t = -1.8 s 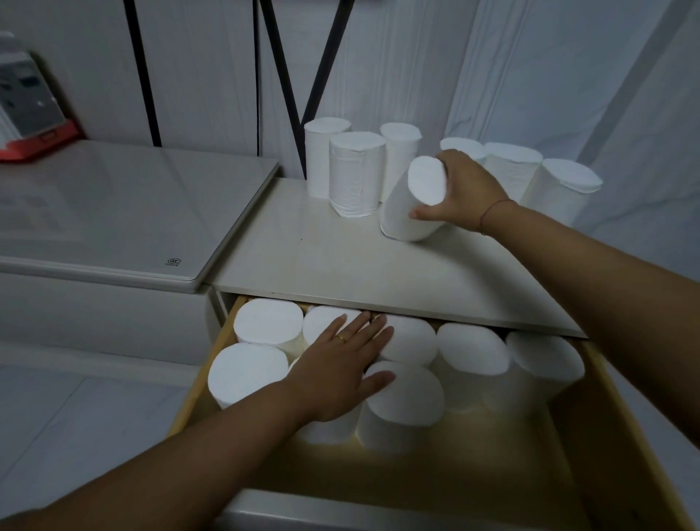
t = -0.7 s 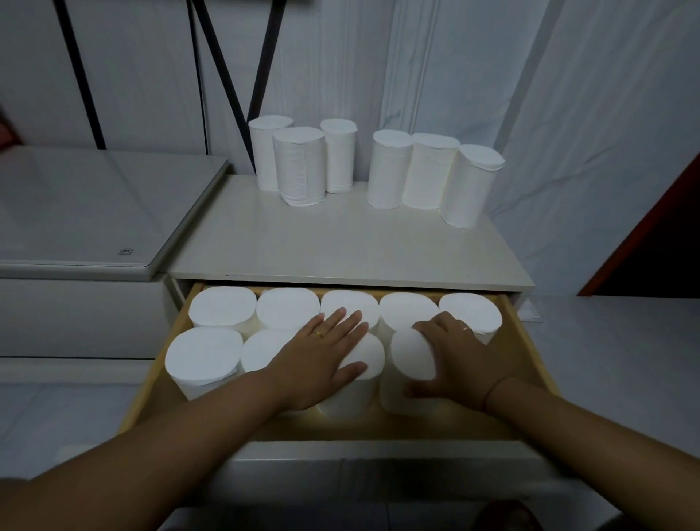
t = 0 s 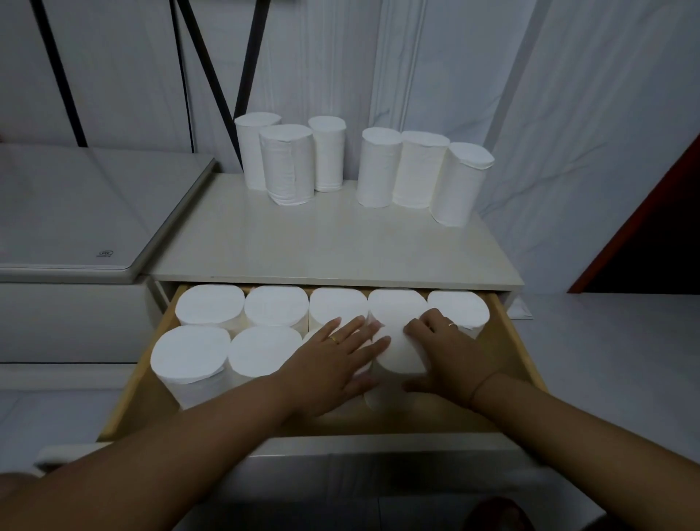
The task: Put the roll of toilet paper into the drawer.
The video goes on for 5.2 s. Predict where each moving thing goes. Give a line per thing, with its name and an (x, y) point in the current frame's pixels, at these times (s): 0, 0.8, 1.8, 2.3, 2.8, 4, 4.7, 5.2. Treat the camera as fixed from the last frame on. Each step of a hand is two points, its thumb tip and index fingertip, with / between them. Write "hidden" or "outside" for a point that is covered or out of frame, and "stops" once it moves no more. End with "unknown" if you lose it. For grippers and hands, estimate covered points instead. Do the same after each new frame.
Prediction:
white toilet paper roll: (460, 184) (458, 183) (486, 258) (491, 351) (467, 372) (469, 370) (483, 362) (483, 362)
left hand: (378, 374)/(391, 331) (378, 349)/(382, 308) (377, 355)/(381, 314) (379, 368)/(384, 320) (381, 369)/(385, 321) (383, 380)/(384, 322) (270, 345)/(271, 298) (220, 335)/(218, 293)
right hand: (395, 380)/(403, 328) (444, 170)/(496, 145) (493, 248)/(507, 211) (503, 362)/(488, 300) (480, 385)/(467, 326) (474, 388)/(464, 330) (370, 354)/(368, 309) (286, 192)/(297, 160)

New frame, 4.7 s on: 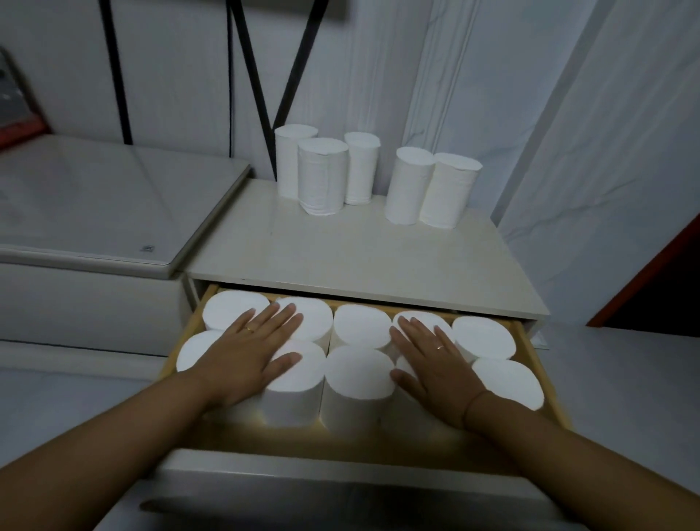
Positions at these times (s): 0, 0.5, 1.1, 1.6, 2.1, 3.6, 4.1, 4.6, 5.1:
white toilet paper roll: (323, 176) (323, 176) (317, 175) (318, 188) (278, 316) (230, 425) stops
left hand: (295, 351)/(299, 305) (248, 338)/(248, 296) (245, 331)/(249, 293) (247, 334)/(250, 295) (229, 336)/(239, 304) (244, 350)/(251, 311) (266, 316)/(272, 290) (263, 286)/(263, 256) (269, 274)/(269, 253)
right hand: (393, 370)/(392, 324) (321, 203)/(334, 173) (307, 172)/(326, 150) (313, 201)/(320, 155) (258, 320)/(264, 255) (241, 328)/(249, 315) (277, 200)/(310, 168) (275, 162)/(309, 131) (273, 146)/(308, 120)

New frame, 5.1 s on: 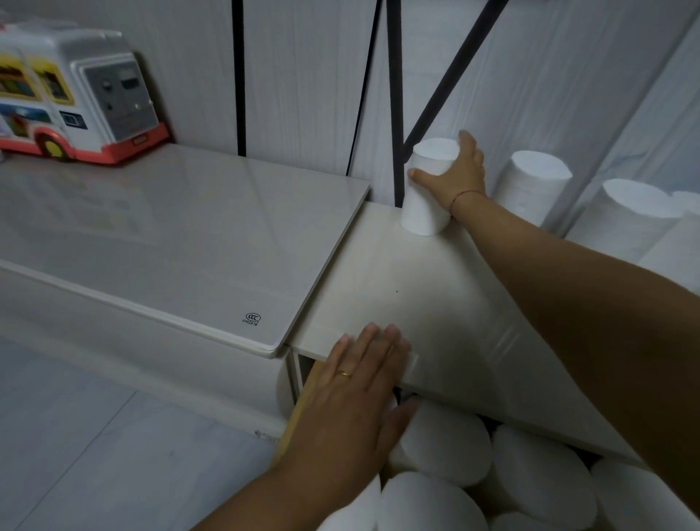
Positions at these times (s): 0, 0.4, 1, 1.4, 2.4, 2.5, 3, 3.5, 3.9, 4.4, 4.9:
white toilet paper roll: (430, 187) (425, 203) (457, 378) outside outside outside outside outside outside outside outside
left hand: (412, 390)/(405, 340) (421, 410)/(417, 343) outside/(406, 440) outside/(406, 475) outside/(414, 505) outside/(411, 491) outside/(408, 478) outside/(407, 476) outside/(407, 477) outside/(444, 476) (456, 429)/(452, 354)
right hand: (410, 170)/(460, 135) (407, 186)/(447, 153) (430, 381)/(493, 287) outside outside outside outside outside outside outside (558, 340)/(569, 327)

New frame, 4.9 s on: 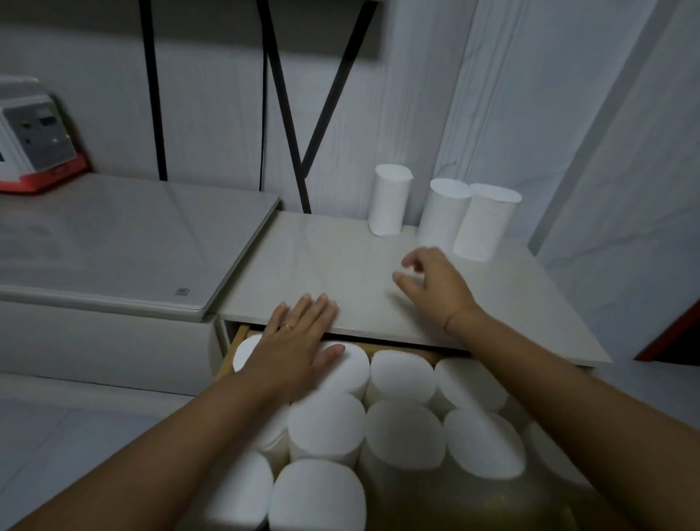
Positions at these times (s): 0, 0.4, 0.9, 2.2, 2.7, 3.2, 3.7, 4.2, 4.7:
white toilet paper roll: (389, 199) (389, 199) (388, 199) (429, 430) (447, 469) (421, 484) (411, 490) (409, 501) (409, 501)
left hand: (338, 341)/(335, 297) (345, 338)/(344, 298) (345, 341)/(344, 298) (358, 469)/(363, 397) (357, 475)/(363, 401) (354, 475)/(362, 401) (357, 477)/(364, 401) (367, 474)/(371, 400) (402, 404)/(399, 341)
right hand: (394, 273)/(402, 266) (390, 203)/(413, 179) (370, 176)/(410, 171) (439, 442)/(436, 352) (467, 501)/(452, 392) outside/(425, 443) (435, 494)/(416, 450) (421, 504)/(411, 458) (440, 304)/(455, 271)

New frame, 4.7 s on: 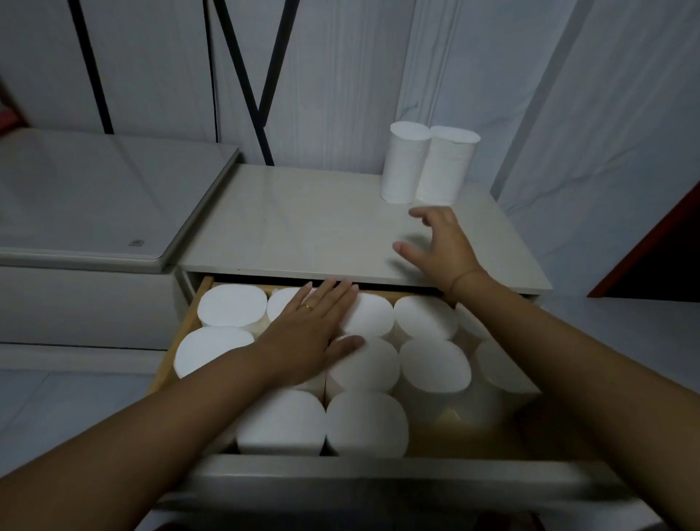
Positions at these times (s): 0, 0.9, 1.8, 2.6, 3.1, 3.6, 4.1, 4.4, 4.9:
white toilet paper roll: (405, 162) (396, 159) (436, 314) (468, 393) (443, 417) (443, 427) stops
left hand: (359, 333)/(357, 279) (350, 298)/(346, 252) (384, 392)/(385, 331) (383, 414)/(388, 345) (384, 415)/(388, 346) (388, 412)/(391, 344) (389, 344)/(383, 285) (364, 316)/(356, 266) (356, 313)/(350, 268)
right hand: (395, 241)/(410, 209) (381, 143)/(406, 122) (451, 332)/(436, 241) (500, 434)/(459, 328) (455, 426)/(435, 381) (443, 401)/(434, 366) (435, 218)/(467, 182) (436, 172)/(474, 133) (432, 153)/(462, 130)

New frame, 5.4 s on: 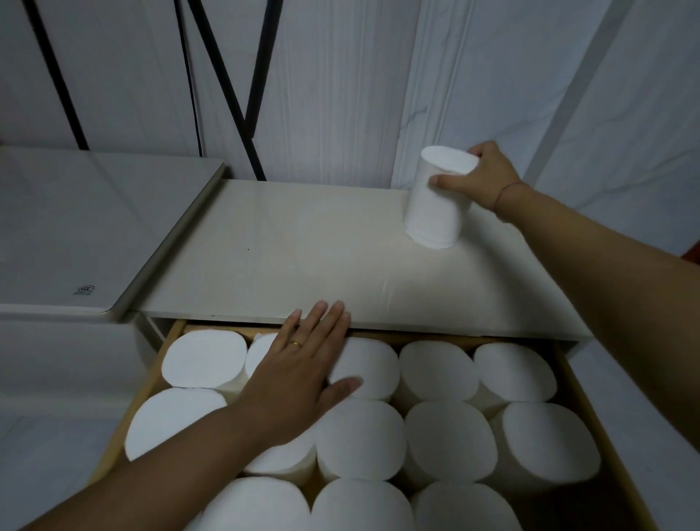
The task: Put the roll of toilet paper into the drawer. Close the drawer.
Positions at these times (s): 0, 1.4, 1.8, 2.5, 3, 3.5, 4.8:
white toilet paper roll: (440, 197) outside outside outside outside outside hidden
wooden drawer with glossy gray front: (361, 454) (361, 454) (361, 454) (361, 454) (361, 454) (361, 454) (360, 402)
left hand: (359, 376)/(346, 308) outside/(504, 449) outside/(503, 451) outside/(504, 452) (466, 519)/(446, 410) (371, 510)/(364, 403) (331, 447)/(328, 380)
right hand: (431, 177)/(467, 154) outside/(618, 443) outside/(582, 475) (580, 529)/(572, 499) (483, 520)/(481, 427) (441, 510)/(440, 418) (414, 456)/(430, 387)

